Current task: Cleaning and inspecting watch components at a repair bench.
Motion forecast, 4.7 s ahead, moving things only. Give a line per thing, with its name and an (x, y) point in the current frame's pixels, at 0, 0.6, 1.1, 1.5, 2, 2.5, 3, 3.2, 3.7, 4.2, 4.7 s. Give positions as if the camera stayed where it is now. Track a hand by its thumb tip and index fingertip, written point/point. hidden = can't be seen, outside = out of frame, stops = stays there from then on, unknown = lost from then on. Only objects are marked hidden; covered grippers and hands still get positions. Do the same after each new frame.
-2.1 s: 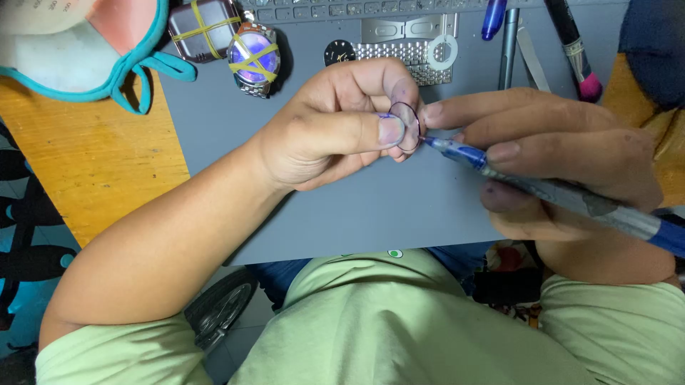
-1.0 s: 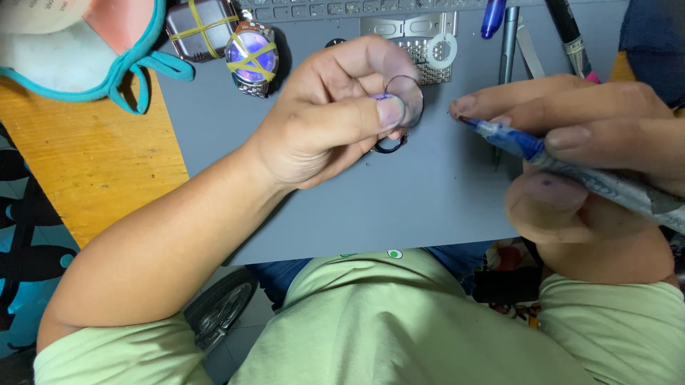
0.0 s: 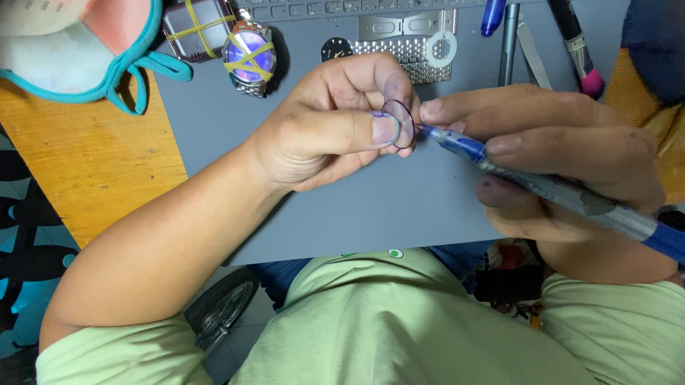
blue and silver marker pen: (562, 190) (561, 190) (576, 180) (566, 186) (561, 192) (561, 197) (566, 183) (560, 197) (559, 205) (553, 209) (553, 210)
left hand: (383, 132)/(402, 109) (389, 134)/(407, 115) (390, 140)/(400, 121) (380, 138)/(390, 120) (378, 139)/(385, 112) (382, 141)/(389, 114) (385, 146)/(391, 114) (385, 143)/(391, 116) (385, 127)/(387, 104) stops
right hand: (470, 186)/(494, 152) (489, 184)/(506, 158) (507, 175)/(542, 150) (488, 187)/(536, 149) (495, 197)/(513, 162) (485, 197)/(498, 173) (493, 176)/(512, 146) (495, 196)/(497, 170) (484, 198)/(492, 168) (472, 213)/(490, 173) (474, 210)/(490, 175)

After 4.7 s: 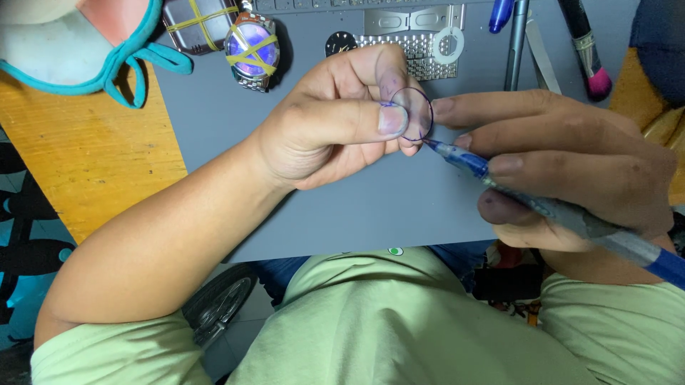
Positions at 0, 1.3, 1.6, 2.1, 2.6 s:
round clear watch crystal: (411, 114) (406, 117) (408, 118) (415, 99) (383, 137)
blue and silver marker pen: (559, 212) (572, 179) (571, 182) (627, 109) hidden
left hand: (390, 125)/(392, 101) (396, 135)/(398, 108) (396, 134)/(402, 111) (404, 102)/(411, 101) (363, 146)/(363, 145)
right hand: (478, 211)/(495, 176) (492, 161)/(525, 142) (481, 181)/(522, 143) (643, 160)/(631, 108) (593, 153)/(563, 132)

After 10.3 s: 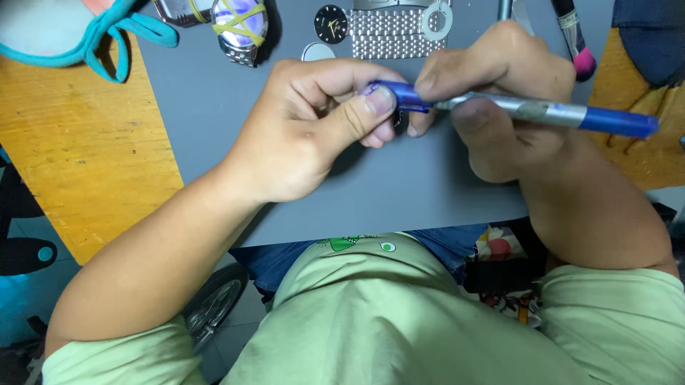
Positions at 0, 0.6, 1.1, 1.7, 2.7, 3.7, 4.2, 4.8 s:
round clear watch crystal: (381, 118) (381, 118) (391, 129) hidden hidden (399, 74) (396, 76) (416, 71)
blue and silver marker pen: (535, 111) (493, 66) (487, 57) stops
blue marker cap: (399, 96) (456, 41) outside stops
dark ring-shaped watch case: (398, 121) (380, 115) (390, 128) (395, 96) (397, 91) (397, 69) (397, 72) (416, 75)
navy blue cleaning cloth: (651, 41) (651, 41) (651, 41) (651, 41) (651, 41) (651, 41) (651, 41) outside
left hand: (386, 100)/(412, 100) (365, 142)/(371, 86) (364, 130)/(367, 104) (378, 106)/(387, 75) (378, 105)/(386, 85) (375, 108)/(378, 46) (377, 102)/(384, 65) (390, 98)/(411, 54)
right hand: (461, 115)/(439, 86) (481, 51)/(463, 13) (406, 140)/(404, 114) (399, 105)/(412, 72) (402, 118)/(419, 77) (406, 99)/(417, 42) unknown

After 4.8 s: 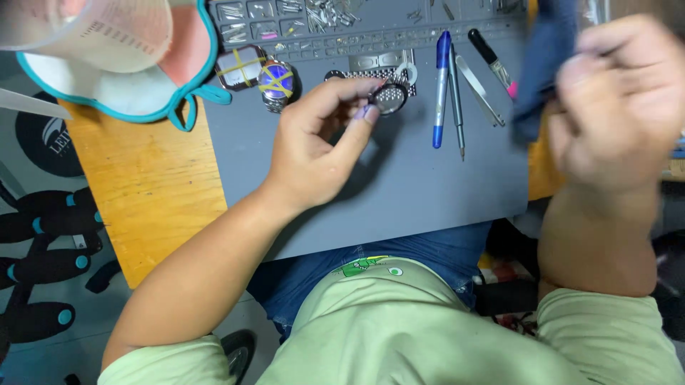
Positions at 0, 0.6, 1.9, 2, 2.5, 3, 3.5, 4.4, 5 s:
dark ring-shaped watch case: (387, 98) (386, 113) hidden hidden hidden hidden hidden hidden hidden
navy blue cleaning cloth: (544, 70) (380, 81) (382, 141) (386, 138) (381, 140) (378, 148) (381, 133) (377, 140) (375, 140)
left hand: (372, 115)/(382, 86) (377, 126)/(384, 100) (380, 153)/(386, 117) (391, 149)/(390, 123) (378, 132)/(377, 124) (380, 132)/(376, 137) (369, 123)/(378, 107) (361, 130)/(370, 137) (377, 137)/(376, 135)
right hand: (582, 64)/(579, 49) (397, 112)/(396, 91) (421, 116)/(396, 93) (408, 125)/(393, 96) (406, 125)/(390, 109) (408, 119)/(385, 114) (398, 125)/(392, 99) (390, 137)/(404, 141) (403, 129)/(394, 142)

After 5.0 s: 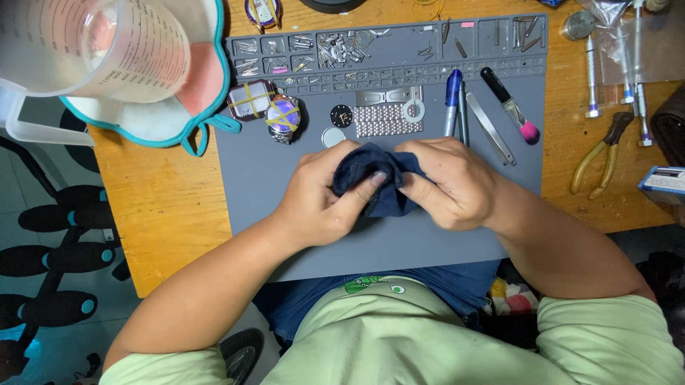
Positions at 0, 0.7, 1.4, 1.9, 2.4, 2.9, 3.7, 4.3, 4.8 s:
navy blue cleaning cloth: (377, 178) (379, 179) (383, 190) (375, 190) (373, 179) (373, 171) (372, 170) (371, 162) (376, 163)
left hand: (378, 176)/(377, 175) (372, 176)/(369, 183) (363, 189)/(367, 188) (365, 179)/(360, 188) (365, 170)/(363, 176) (342, 171)/(354, 158) (359, 172)/(359, 160) (364, 177)/(374, 150) (360, 161)/(363, 161)
right hand: (403, 171)/(394, 180) (402, 175)/(397, 183) (404, 173)/(401, 187) (398, 173)/(397, 187) (394, 161)/(387, 170) (436, 155)/(384, 133) (396, 164)/(401, 150) (393, 151)/(392, 151) (382, 161)/(394, 156)

